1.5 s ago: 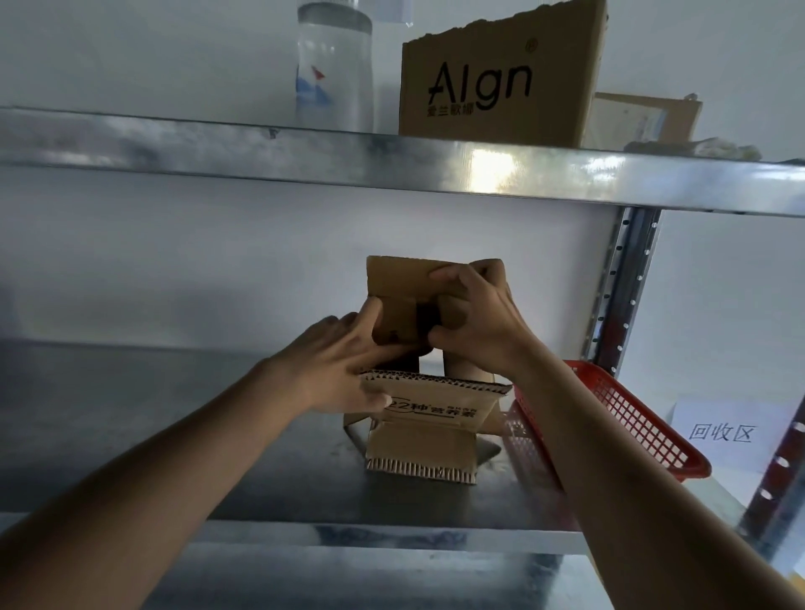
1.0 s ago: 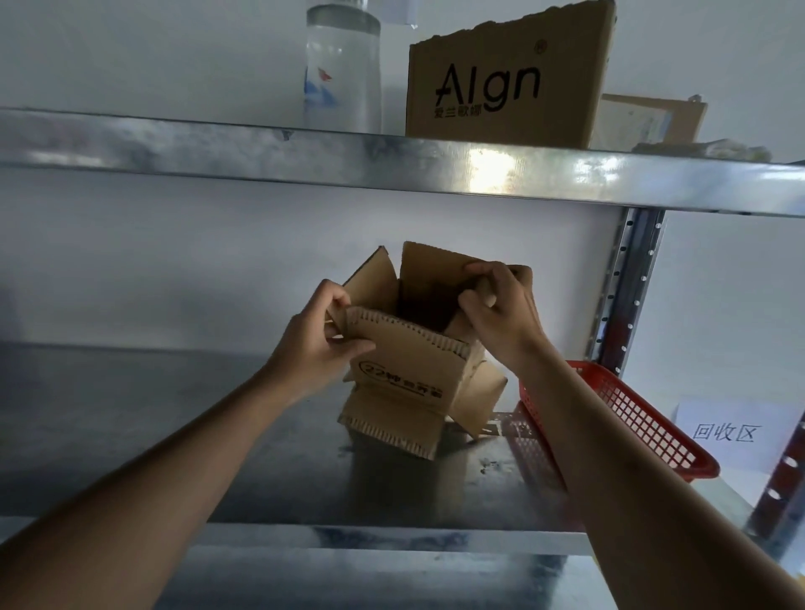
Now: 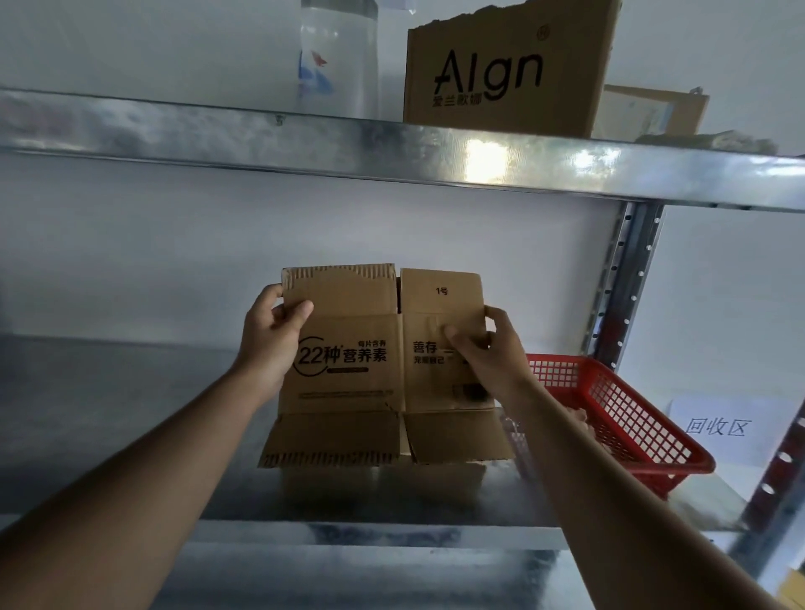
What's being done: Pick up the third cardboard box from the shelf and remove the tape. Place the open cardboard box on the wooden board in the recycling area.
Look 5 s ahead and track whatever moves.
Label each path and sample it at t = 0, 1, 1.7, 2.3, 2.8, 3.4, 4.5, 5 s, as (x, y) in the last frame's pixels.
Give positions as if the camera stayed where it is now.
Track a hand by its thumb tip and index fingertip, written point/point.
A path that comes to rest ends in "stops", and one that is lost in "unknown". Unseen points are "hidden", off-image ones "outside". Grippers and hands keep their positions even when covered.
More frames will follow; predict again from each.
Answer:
brown cardboard box with black Chinese print: (390, 365) (386, 440) (388, 444) (377, 505) outside outside outside (750, 570)
left hand: (309, 302)/(299, 289) (363, 419)/(356, 401) (357, 447)/(323, 410) (346, 522)/(313, 420) outside/(457, 573) outside outside/(761, 561) (776, 594)/(698, 544)
right hand: (446, 327)/(476, 309) (407, 414)/(411, 412) (413, 447)/(443, 422) (438, 539)/(496, 474) outside outside outside (784, 587)/(772, 559)

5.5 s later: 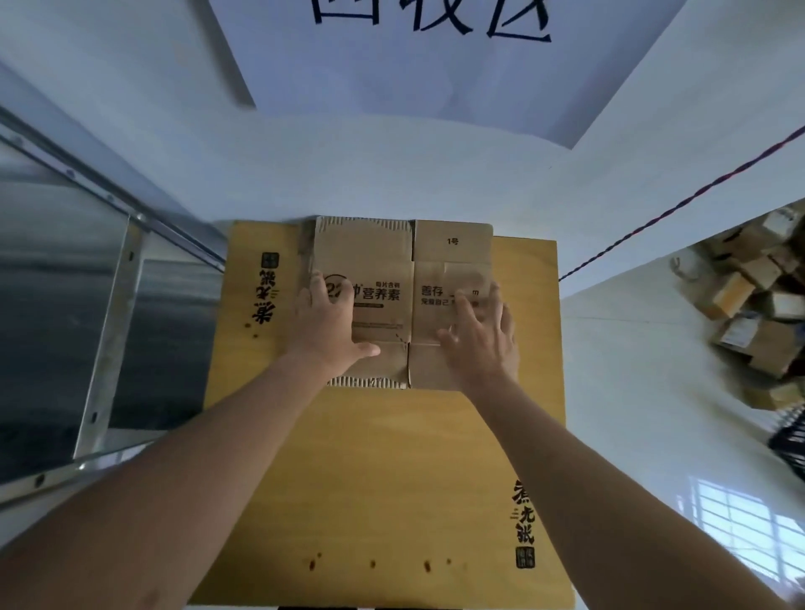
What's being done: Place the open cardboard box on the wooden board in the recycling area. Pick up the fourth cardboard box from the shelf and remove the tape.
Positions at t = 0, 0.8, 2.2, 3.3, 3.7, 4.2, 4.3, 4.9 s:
brown cardboard box with black Chinese print: (402, 303) (401, 303) (381, 291) stops
left hand: (385, 348)/(346, 278) (385, 328)/(394, 292) unknown
right hand: (444, 329)/(461, 288) (422, 328)/(419, 291) unknown

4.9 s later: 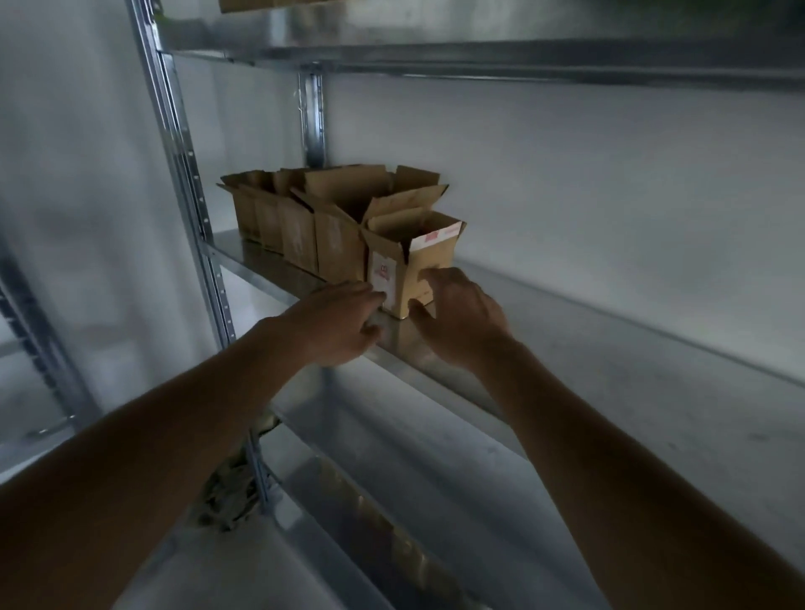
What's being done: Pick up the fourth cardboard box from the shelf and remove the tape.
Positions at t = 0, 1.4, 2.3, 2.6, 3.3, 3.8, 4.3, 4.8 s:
small cardboard box with red-and-white tape: (410, 262) (448, 273) (783, 443) outside outside outside outside outside
left hand: (384, 329)/(386, 301) (399, 284)/(413, 268) (693, 414)/(708, 354) outside outside outside outside outside
right hand: (407, 300)/(419, 272) (416, 270)/(465, 249) (771, 442)/outside outside outside outside outside outside

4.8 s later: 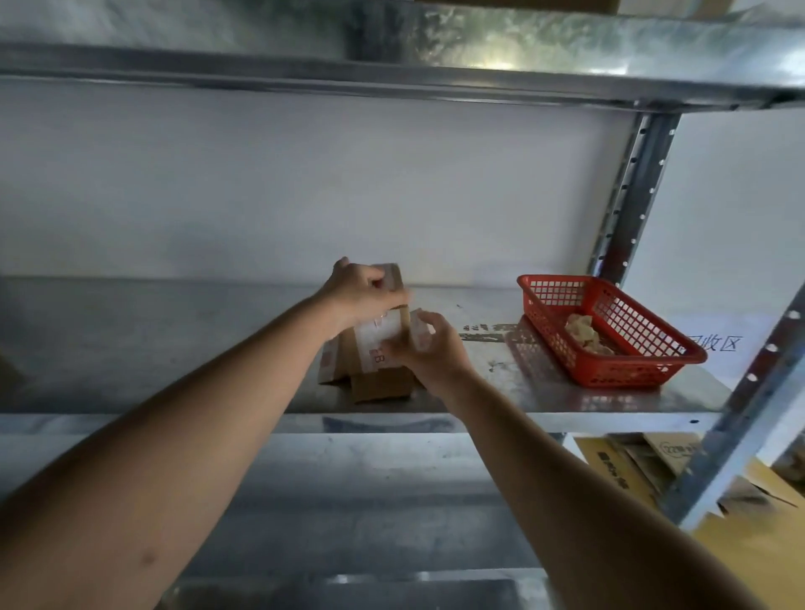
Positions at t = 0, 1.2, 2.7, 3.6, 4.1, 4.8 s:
small cardboard box with red-and-white tape: (374, 337) (364, 347) (367, 339) (375, 328) (384, 324) (388, 321)
left hand: (414, 292)/(395, 295) (360, 287)/(375, 285) (378, 306)/(389, 283) (398, 272)/(409, 287) (409, 268)/(401, 292) (415, 267)/(394, 293)
right hand: (380, 345)/(417, 313) (366, 324)/(357, 314) (400, 321)/(389, 305) (419, 282)/(417, 289) (421, 291)/(426, 286) (422, 293)/(431, 290)

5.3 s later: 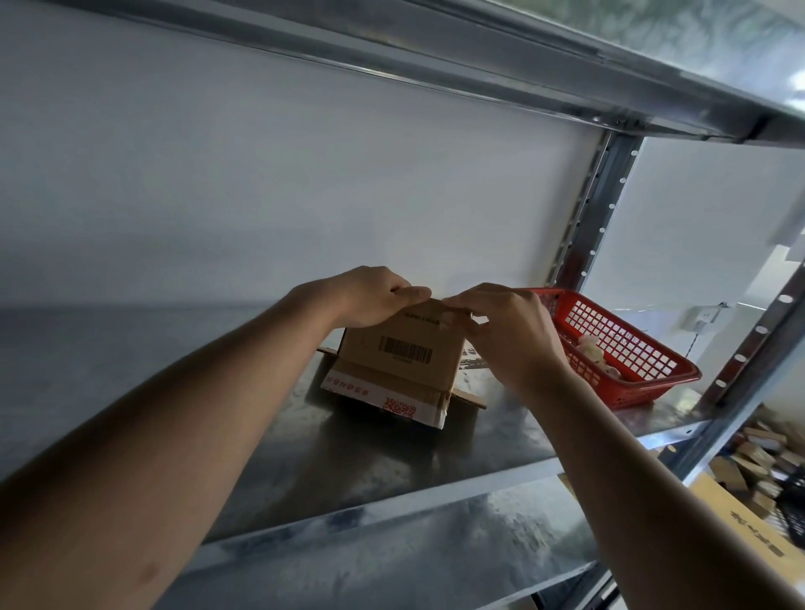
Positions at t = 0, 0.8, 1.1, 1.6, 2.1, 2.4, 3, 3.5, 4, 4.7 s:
small cardboard box with red-and-white tape: (400, 357) (397, 358) (397, 359) (389, 365) (381, 379) (383, 382) (390, 387) (392, 385) stops
small scrap of clear tape: hidden hidden hidden hidden (432, 334) (467, 322) (423, 333) (485, 316) (441, 334) (463, 331)
left hand: (428, 289)/(394, 319) (426, 290)/(404, 321) (428, 289)/(412, 323) (416, 287)/(405, 310) (409, 315)/(420, 307) (413, 322)/(424, 318) (420, 327)/(424, 324) (424, 334)/(426, 323) (442, 338)/(438, 327) (442, 353)/(434, 328)
right hand: (451, 311)/(442, 304) (463, 307)/(458, 308) (475, 307)/(474, 310) (479, 305)/(475, 308) (459, 325)/(455, 329) (481, 320)/(476, 319) (424, 351)/(425, 336) (479, 319)/(472, 326) (450, 338)/(442, 342) (457, 350)/(461, 341)

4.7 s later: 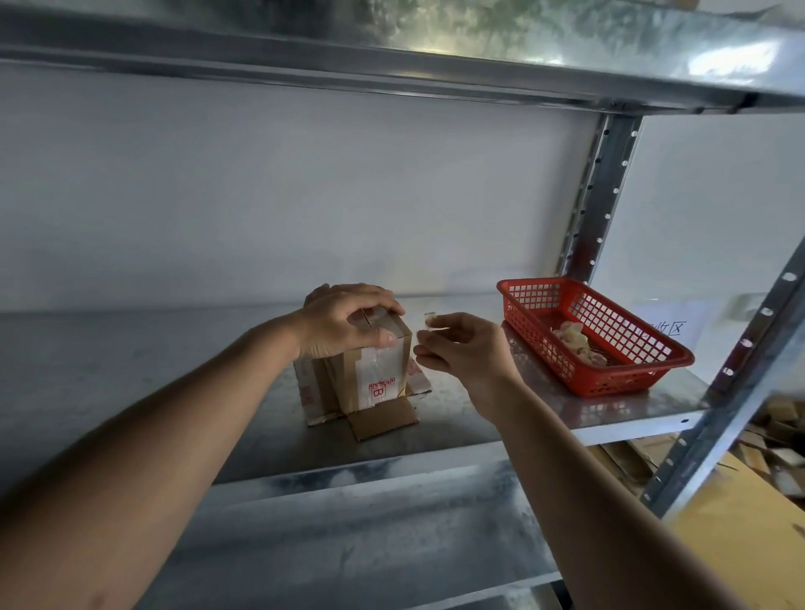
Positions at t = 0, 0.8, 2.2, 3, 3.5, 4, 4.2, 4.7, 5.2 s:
small cardboard box with red-and-white tape: (362, 369) (446, 363) (512, 372) (421, 374) (403, 365) (404, 361) (408, 364) (427, 371) (437, 363)
small scrap of clear tape: (429, 318) (503, 294) (564, 304) hidden hidden hidden hidden hidden hidden
left hand: (397, 337)/(403, 316) (487, 333)/(487, 314) (553, 327)/(536, 315) (410, 311)/(413, 307) (371, 313)/(377, 299) (383, 302)/(396, 284) (396, 307)/(420, 297) (405, 314)/(453, 318) (412, 302)/(446, 306)
right hand: (421, 336)/(429, 327) (515, 287)/(504, 294) (563, 303)/(552, 300) (478, 321)/(455, 307) (409, 305)/(406, 288) (438, 348)/(442, 347) (446, 347)/(455, 343) (461, 349)/(475, 336) (471, 332)/(471, 318)

